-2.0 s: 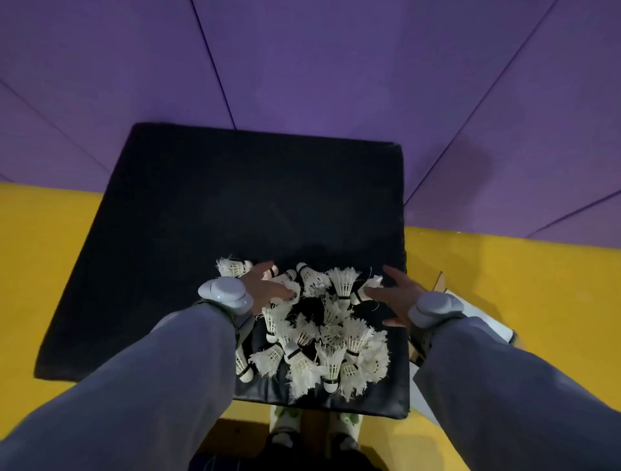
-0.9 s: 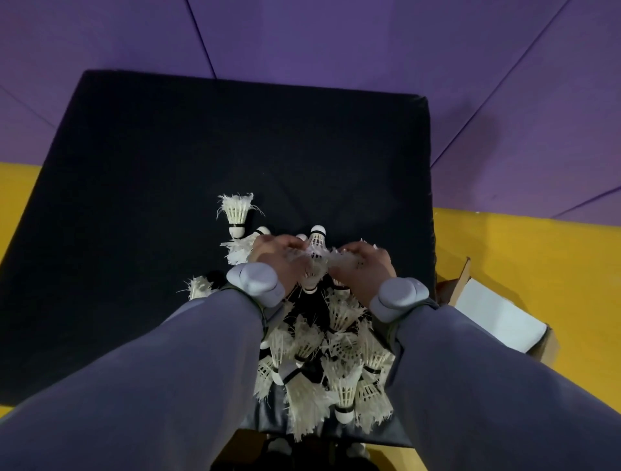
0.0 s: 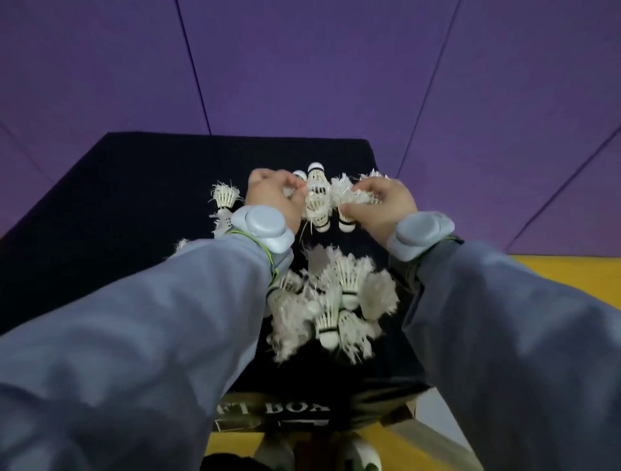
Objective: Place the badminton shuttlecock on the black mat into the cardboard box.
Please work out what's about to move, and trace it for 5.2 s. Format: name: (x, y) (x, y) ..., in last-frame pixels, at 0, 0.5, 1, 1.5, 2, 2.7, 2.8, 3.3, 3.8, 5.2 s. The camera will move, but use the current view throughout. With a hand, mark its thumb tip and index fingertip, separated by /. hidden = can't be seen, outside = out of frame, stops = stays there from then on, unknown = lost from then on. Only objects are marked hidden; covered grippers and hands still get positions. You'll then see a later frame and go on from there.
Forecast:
bunch of white shuttlecocks: (326, 197) (458, 397) (583, 436) (551, 403) (550, 403) hidden hidden hidden hidden hidden
bunch of white shuttlecocks: (335, 313) (335, 313) (335, 313) (335, 313) (335, 313) (335, 313) (335, 313) (335, 313) (337, 305) (450, 384)
left hand: (301, 188)/(299, 188) (416, 368)/(408, 346) (554, 406)/(536, 390) (536, 385)/(529, 374) (532, 388)/(508, 349) (434, 375)/(406, 323) (392, 371)/(364, 317) (312, 381)/(267, 297) (318, 344)/(291, 264) (457, 433)/(432, 345)
right hand: (342, 206)/(349, 192) (494, 425)/(522, 398) (609, 459)/(615, 429) (577, 419)/(575, 388) (570, 421)/(588, 378) (485, 434)/(520, 352) (441, 440)/(483, 344) (369, 408)/(406, 321) (353, 352)/(376, 263) (442, 451)/(463, 379)

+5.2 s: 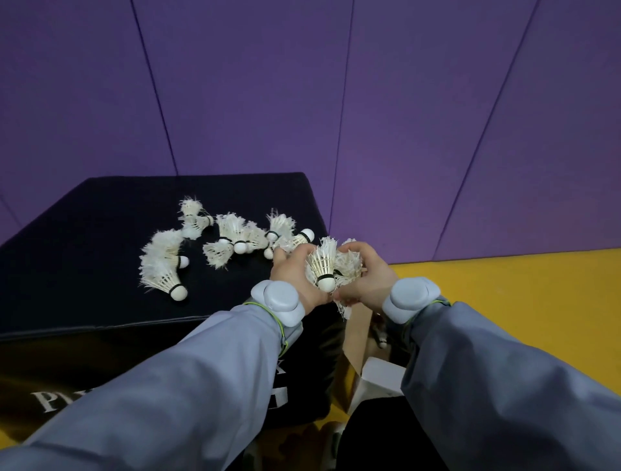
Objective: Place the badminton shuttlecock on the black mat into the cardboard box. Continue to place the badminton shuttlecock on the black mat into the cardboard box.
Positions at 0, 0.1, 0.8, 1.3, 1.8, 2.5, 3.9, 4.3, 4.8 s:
bunch of white shuttlecocks: (331, 266) (341, 268) (427, 320) (423, 318) (398, 300) hidden hidden hidden hidden
pair of white shuttlecocks: (194, 218) (194, 218) (194, 218) (194, 218) (194, 218) (194, 218) (215, 205) (223, 179) (339, 217)
small bunch of white shuttlecocks: (241, 233) (241, 233) (241, 233) (241, 233) (241, 233) (241, 233) (238, 205) (248, 173) (378, 212)
left hand: (337, 291)/(319, 247) (351, 295)/(335, 250) (436, 342)/(417, 302) (426, 335)/(412, 285) (403, 307)/(390, 258) (244, 245)/(232, 197) (212, 199)/(216, 189) (222, 173)/(227, 162) (335, 213)/(338, 200)
right hand: (327, 299)/(330, 251) (346, 304)/(350, 258) (438, 346)/(439, 314) (432, 335)/(452, 298) (406, 299)/(427, 265) (249, 248)/(277, 201) (230, 199)/(243, 196) (246, 168)/(260, 172) (369, 207)/(386, 215)

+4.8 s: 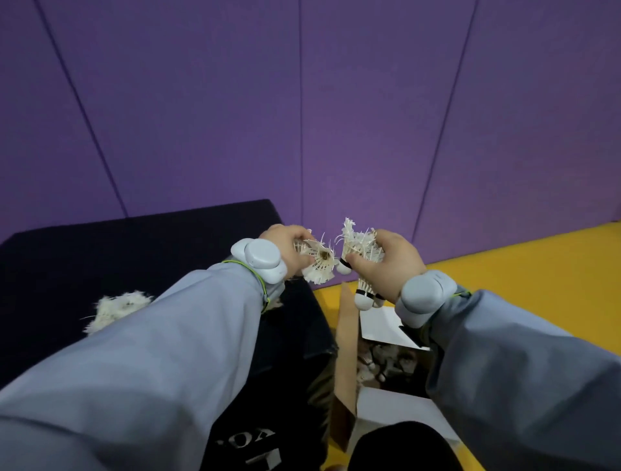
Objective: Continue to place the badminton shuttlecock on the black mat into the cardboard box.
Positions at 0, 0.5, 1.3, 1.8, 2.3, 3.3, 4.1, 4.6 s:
pair of white shuttlecocks: (317, 261) (405, 313) hidden hidden hidden hidden hidden hidden
small bunch of white shuttlecocks: (360, 256) (436, 306) hidden hidden hidden hidden hidden hidden
pair of white shuttlecocks: (185, 313) (185, 313) (185, 313) (185, 313) (185, 313) (206, 302) (323, 297) (403, 324)
pair of white shuttlecocks: (259, 283) (259, 283) (259, 283) (259, 283) (259, 283) (253, 283) (360, 288) (439, 331)
left hand: (312, 257)/(313, 241) (398, 310)/(397, 297) (402, 335)/(387, 300) (372, 318)/(357, 281) (262, 320)/(249, 284) (200, 296)/(201, 296) (320, 288)/(316, 284) (394, 314)/(389, 313)
right hand: (349, 251)/(368, 258) (424, 309)/(445, 312) (413, 338)/(420, 317) (381, 319)/(391, 286) (281, 331)/(302, 281) (240, 301)/(251, 279) (367, 302)/(371, 280) (446, 338)/(447, 320)

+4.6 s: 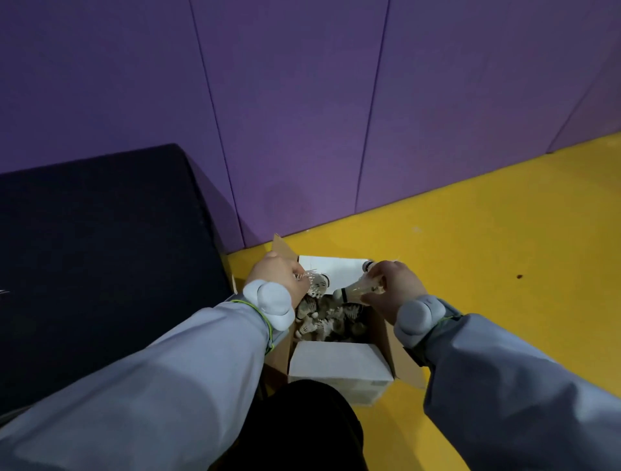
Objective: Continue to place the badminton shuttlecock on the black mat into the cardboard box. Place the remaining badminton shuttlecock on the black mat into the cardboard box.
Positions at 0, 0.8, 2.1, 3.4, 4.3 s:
small bunch of white shuttlecocks: outside outside outside outside (230, 282)
left hand: (305, 273)/(304, 272) (325, 272)/(307, 248) outside outside (242, 281)/(236, 254)
right hand: (365, 293)/(368, 273) (344, 307)/(351, 263) outside outside (249, 282)/(244, 262)

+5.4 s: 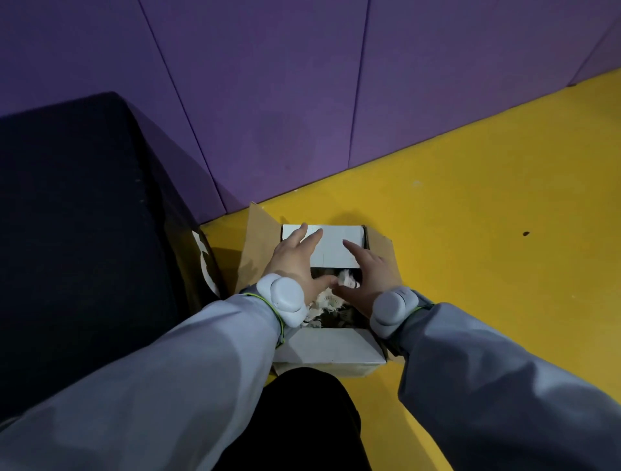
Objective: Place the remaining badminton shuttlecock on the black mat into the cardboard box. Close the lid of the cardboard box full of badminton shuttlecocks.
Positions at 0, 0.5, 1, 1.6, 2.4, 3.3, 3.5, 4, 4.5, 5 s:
white shuttlecock: outside outside outside outside outside (291, 317) (336, 302) (354, 297) hidden hidden
white cardboard box: (323, 296) (323, 296) (323, 296) (323, 296) (323, 296) (323, 296) (323, 296) (323, 296) (322, 291) (334, 290)
left hand: (336, 273)/(320, 223) (269, 275)/(245, 213) outside outside outside (226, 400)/(214, 318) (268, 357)/(256, 307) (301, 304)/(289, 291) (278, 287)/(247, 273) (310, 295)/(300, 281)
right hand: (334, 283)/(343, 237) (270, 279)/(281, 219) outside outside outside (297, 373)/(317, 328) (333, 338)/(349, 303) (356, 311)/(367, 310) (339, 303)/(353, 288) (354, 310)/(365, 299)

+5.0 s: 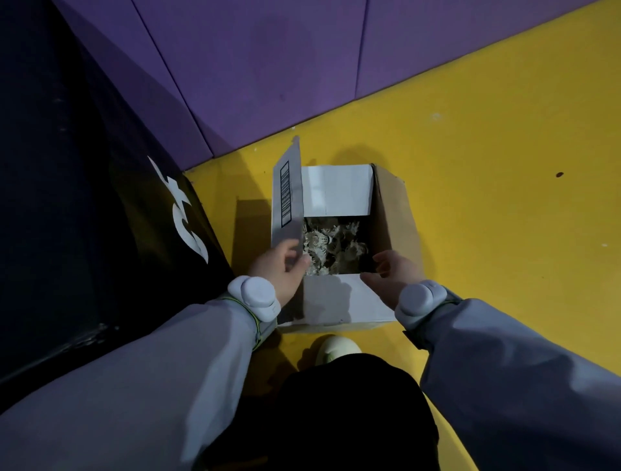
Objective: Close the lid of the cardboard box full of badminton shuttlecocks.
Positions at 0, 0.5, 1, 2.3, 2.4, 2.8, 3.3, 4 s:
white cardboard box: (338, 243) (343, 243) (341, 241) (335, 250) (331, 251) (330, 242) (329, 239) (257, 222)
left hand: (308, 253)/(297, 237) (336, 295)/(318, 288) (366, 269)/(357, 254) (332, 257)/(320, 232) (323, 258)/(312, 235) (319, 269)/(309, 254) (352, 303)/(347, 277) (290, 278)/(278, 256)
right hand: (362, 270)/(375, 257) (371, 281)/(379, 272) (417, 295)/(432, 302) (386, 268)/(390, 279) (365, 273)/(371, 286) (342, 288)/(354, 301) (374, 302)/(394, 291) (328, 257)/(331, 240)

